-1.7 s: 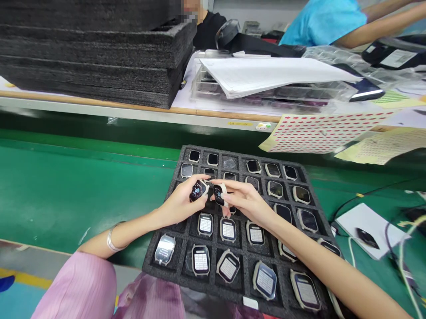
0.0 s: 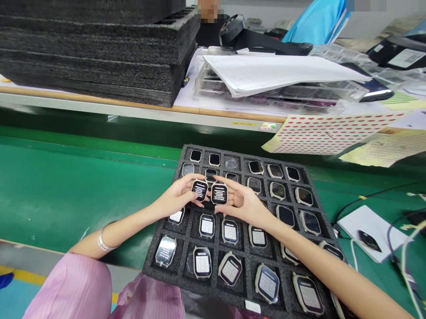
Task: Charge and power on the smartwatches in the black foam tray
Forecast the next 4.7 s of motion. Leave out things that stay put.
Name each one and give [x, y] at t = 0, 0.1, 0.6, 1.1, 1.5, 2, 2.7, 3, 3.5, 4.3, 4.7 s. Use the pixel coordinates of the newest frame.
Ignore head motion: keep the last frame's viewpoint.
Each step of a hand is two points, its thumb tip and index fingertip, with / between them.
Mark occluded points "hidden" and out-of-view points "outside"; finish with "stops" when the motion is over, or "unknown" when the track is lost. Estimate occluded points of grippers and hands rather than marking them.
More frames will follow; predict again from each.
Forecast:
square silver smartwatch: [199, 190] [197, 190] [194, 190] [191, 188] [179, 192] [180, 197] stops
square silver smartwatch: [219, 193] [213, 194] [206, 199] [206, 199] [206, 199] [206, 199] hidden hidden hidden hidden hidden
square silver smartwatch: [232, 209] [232, 209] [232, 209] [232, 209] [232, 209] [240, 210] [254, 191] [250, 196] [246, 197] [249, 202] [239, 205]
square silver smartwatch: hidden hidden hidden [259, 211] [260, 213] [273, 194] [275, 203] [273, 201] [266, 201] [265, 209] [273, 217]
left hand: [201, 194]/[207, 179] [200, 193]/[205, 179] [200, 189]/[201, 180] [198, 198]/[196, 178] [196, 203]/[192, 186] [241, 211]/[235, 206] [264, 192]/[254, 181] [251, 202]/[254, 185] [249, 204]/[251, 190] [248, 206]/[250, 192] [243, 209]/[235, 192]
right hand: [217, 206]/[212, 176] [211, 207]/[206, 180] [223, 198]/[220, 182] [257, 206]/[254, 202] [253, 213]/[256, 206] [272, 182]/[268, 186] [286, 202]/[265, 183] [284, 199]/[263, 184] [275, 202]/[258, 186] [276, 211]/[254, 192] [290, 224]/[259, 199]

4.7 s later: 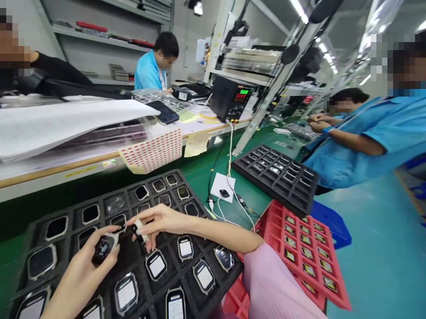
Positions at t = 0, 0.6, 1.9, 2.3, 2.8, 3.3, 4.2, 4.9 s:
square silver smartwatch: [104, 248] [108, 242] [97, 230] [97, 236] [98, 238] [112, 250] [118, 255] hidden
square silver smartwatch: [139, 232] [140, 227] [140, 220] [146, 231] stops
square silver smartwatch: [169, 216] [169, 216] [169, 216] [169, 216] [169, 216] [169, 216] [149, 212] [140, 213]
square silver smartwatch: [191, 210] [191, 210] [191, 210] [191, 210] [191, 210] [189, 202] [173, 191] [163, 205]
left hand: [119, 243]/[116, 227] [125, 241]/[116, 220] [107, 233]/[108, 214] [112, 229]/[114, 217] [117, 232]/[117, 217] [137, 242]/[124, 230] [155, 203]/[155, 201] [147, 217]/[145, 197]
right hand: [141, 234]/[123, 225] [144, 228]/[126, 219] [137, 236]/[125, 208] [151, 227]/[139, 216] [177, 208]/[178, 200] [182, 202]/[186, 201] [175, 191]/[166, 179] [165, 202]/[152, 193]

